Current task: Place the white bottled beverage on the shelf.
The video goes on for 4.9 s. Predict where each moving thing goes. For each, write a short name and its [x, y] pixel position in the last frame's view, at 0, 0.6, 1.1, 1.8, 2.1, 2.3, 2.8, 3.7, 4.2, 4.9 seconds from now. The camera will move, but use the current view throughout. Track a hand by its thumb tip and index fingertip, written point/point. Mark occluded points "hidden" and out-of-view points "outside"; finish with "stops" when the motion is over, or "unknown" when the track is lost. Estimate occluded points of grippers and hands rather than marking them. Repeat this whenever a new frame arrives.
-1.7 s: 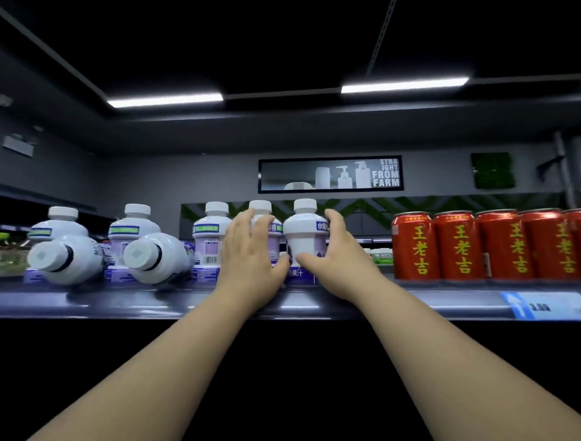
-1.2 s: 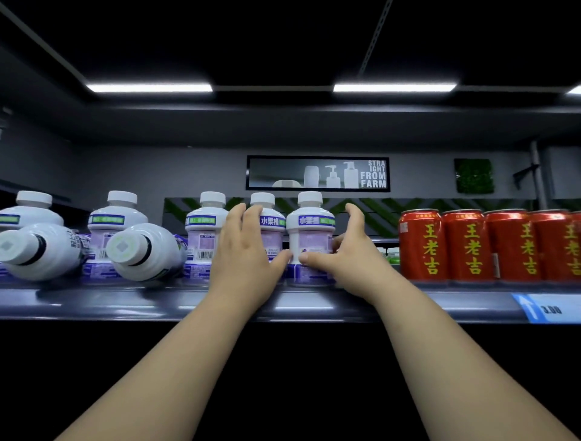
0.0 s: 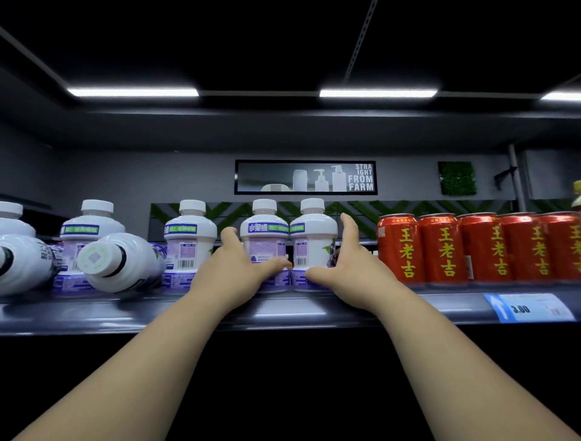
white bottle with purple grape label: [313, 246] [312, 245] [315, 244] [318, 242] [327, 241] stops
white bottle with purple grape label: [264, 246] [262, 245] [263, 245] [268, 242] [278, 242] stops
white bottle with purple grape label: [189, 246] [189, 246] [189, 246] [189, 246] [189, 246] [189, 246] [189, 246] [191, 244] [205, 246] [208, 246]
white bottle with purple grape label: [123, 263] [123, 263] [123, 263] [123, 263] [123, 263] [123, 263] [123, 263] [115, 261] [139, 241] [159, 247]
left hand: [284, 257]/[239, 235] [275, 262]/[243, 235] [286, 267]/[240, 237] [291, 275]/[253, 245] [296, 270]/[259, 235] [295, 270]/[258, 233] [298, 271]/[263, 237] [114, 281]/[101, 236] [143, 195]/[135, 178] [163, 254]/[133, 212]
right hand: [300, 272]/[341, 213] [298, 272]/[339, 215] [291, 274]/[340, 220] [295, 267]/[344, 216] [308, 266]/[356, 222] [310, 266]/[358, 233] [315, 266]/[359, 234] [163, 260]/[209, 213] [179, 255]/[229, 204] [183, 262]/[238, 211]

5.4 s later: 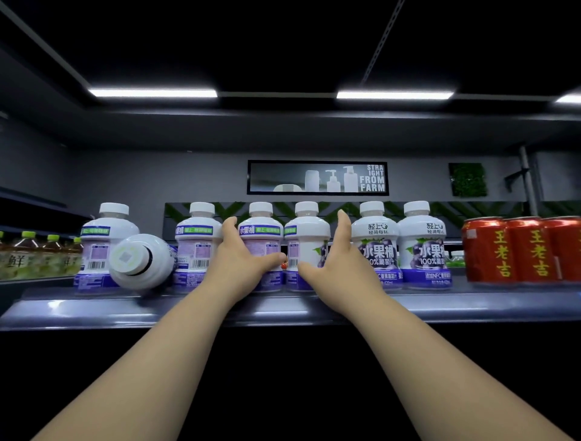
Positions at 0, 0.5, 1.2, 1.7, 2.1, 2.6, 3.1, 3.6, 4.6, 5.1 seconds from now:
white bottle with purple grape label: [307, 246] [306, 246] [307, 246] [311, 246] [325, 247] stops
white bottle with purple grape label: [261, 246] [259, 246] [260, 246] [265, 246] [277, 246] [282, 246] stops
white bottle with purple grape label: [197, 246] [197, 246] [197, 246] [197, 246] [197, 246] [197, 246] [197, 246] [197, 246] [212, 247] [210, 247]
white bottle with purple grape label: [142, 262] [142, 262] [142, 262] [142, 262] [142, 262] [142, 262] [142, 262] [142, 262] [153, 239] [161, 247]
left hand: [283, 254]/[237, 217] [274, 256]/[253, 237] [288, 261]/[257, 243] [277, 259]/[259, 248] [289, 258]/[266, 245] [303, 269]/[275, 218] [291, 313]/[272, 264] [129, 303]/[121, 258] [157, 222]/[130, 181] [164, 263]/[138, 211]
right hand: [300, 262]/[343, 208] [282, 269]/[335, 218] [289, 266]/[337, 217] [292, 264]/[336, 220] [320, 259]/[345, 220] [364, 292]/[383, 252] [324, 298]/[335, 247] [176, 294]/[199, 245] [198, 260]/[238, 206] [192, 263]/[237, 213]

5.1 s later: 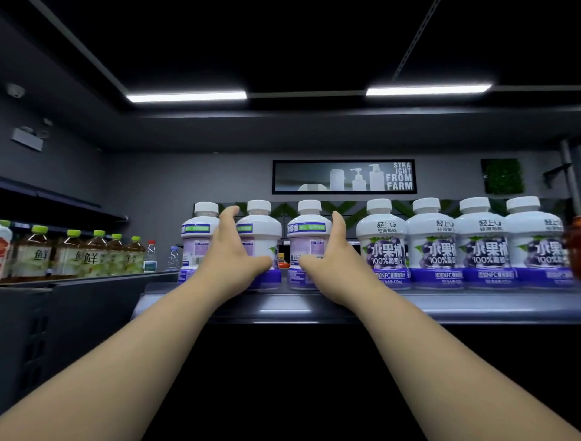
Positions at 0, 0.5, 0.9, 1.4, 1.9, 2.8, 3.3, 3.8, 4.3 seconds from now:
white bottle with purple grape label: [310, 245] [306, 245] [306, 244] [311, 243] [320, 243] [335, 241] stops
white bottle with purple grape label: [259, 245] [259, 245] [259, 244] [263, 244] [273, 243] [287, 243] stops
white bottle with purple grape label: [200, 243] [200, 243] [200, 243] [200, 243] [200, 243] [200, 243] [203, 244] [230, 242] [247, 244]
left hand: [269, 260]/[239, 209] [274, 260]/[238, 212] [278, 260]/[239, 217] [278, 257]/[243, 220] [290, 260]/[252, 227] [294, 279]/[272, 239] [214, 270]/[192, 237] [233, 263]/[211, 237] [257, 267]/[224, 239]
right hand: [300, 260]/[336, 210] [288, 266]/[337, 212] [297, 267]/[341, 211] [285, 266]/[341, 218] [305, 266]/[348, 215] [309, 281]/[326, 234] [252, 284]/[265, 244] [254, 266]/[279, 234] [255, 268]/[288, 228]

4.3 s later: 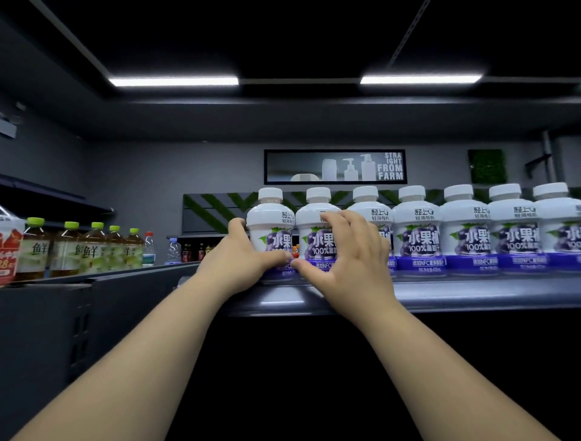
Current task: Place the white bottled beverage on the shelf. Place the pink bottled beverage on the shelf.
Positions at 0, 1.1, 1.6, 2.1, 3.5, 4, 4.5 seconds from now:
left hand: [293, 257]/[251, 229] [281, 258]/[254, 199] [305, 278]/[295, 228] outside outside outside outside
right hand: [295, 259]/[324, 217] [293, 266]/[319, 214] [336, 289]/[353, 233] outside outside outside outside

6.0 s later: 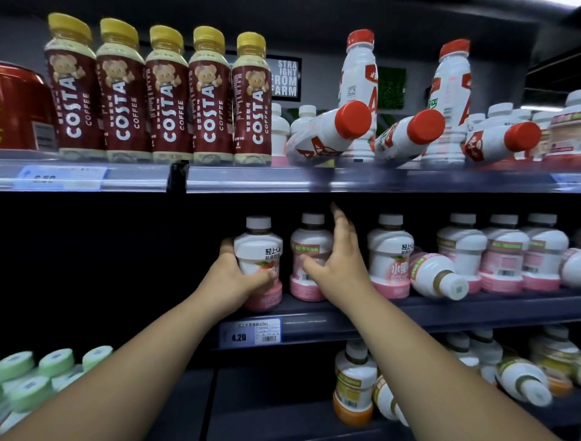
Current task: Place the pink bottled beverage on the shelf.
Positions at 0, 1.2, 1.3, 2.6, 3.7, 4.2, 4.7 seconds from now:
white bottle with pink peach label: [259, 264] [254, 264] [253, 264] [243, 263] [236, 266] stops
white bottle with pink peach label: [311, 257] [303, 262] [303, 262] [292, 261] [285, 262] stops
white bottle with pink peach label: [390, 256] [390, 256] [390, 256] [390, 256] [390, 256] [388, 256] [354, 259]
white bottle with pink peach label: [435, 275] [435, 275] [435, 275] [435, 275] [435, 275] [443, 272] [426, 258]
left hand: [277, 278]/[251, 249] [272, 289]/[242, 253] [270, 288]/[242, 254] [255, 294]/[240, 264] [387, 273]/[357, 229] [422, 264]/[365, 239] [377, 265]/[341, 241]
right hand: [301, 260]/[334, 209] [293, 284]/[321, 230] [289, 285]/[321, 233] [282, 290]/[305, 251] [403, 264]/[418, 237] [429, 284]/[455, 271] [430, 231]/[455, 217]

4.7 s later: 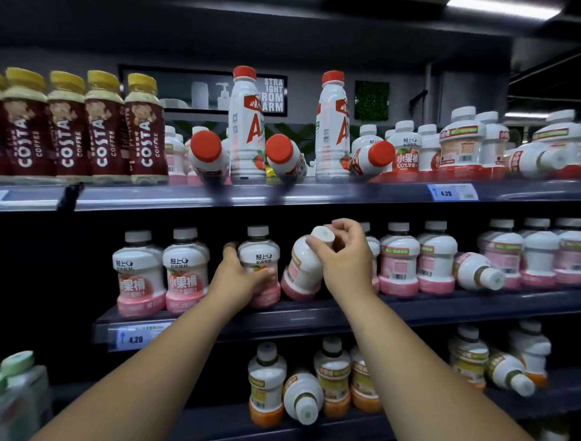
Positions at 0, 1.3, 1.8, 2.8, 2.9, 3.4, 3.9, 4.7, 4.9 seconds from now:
white bottle with pink peach label: [259, 266] [244, 267] [229, 269] stops
white bottle with pink peach label: [307, 264] [286, 265] [271, 266] stops
white bottle with pink peach label: [368, 254] [368, 254] [368, 254] [360, 260] [357, 260] [335, 262] [333, 263] [321, 265] [323, 262]
white bottle with pink peach label: [399, 259] [399, 259] [399, 259] [399, 260] [397, 259] [374, 261] [375, 261] [354, 262] [354, 262]
left hand: [273, 272]/[245, 250] [242, 283]/[215, 244] [236, 292]/[224, 266] [384, 272]/[343, 251] [379, 273]/[343, 254] [346, 276]/[319, 252] [345, 280]/[317, 253] [334, 291]/[318, 262] [351, 292]/[338, 267]
right hand: [309, 239]/[330, 226] [273, 290]/[301, 255] [259, 292]/[288, 250] [390, 283]/[411, 251] [389, 281]/[412, 249] [365, 284]/[387, 250] [371, 291]/[385, 248] [352, 296]/[360, 255] [363, 290]/[375, 240]

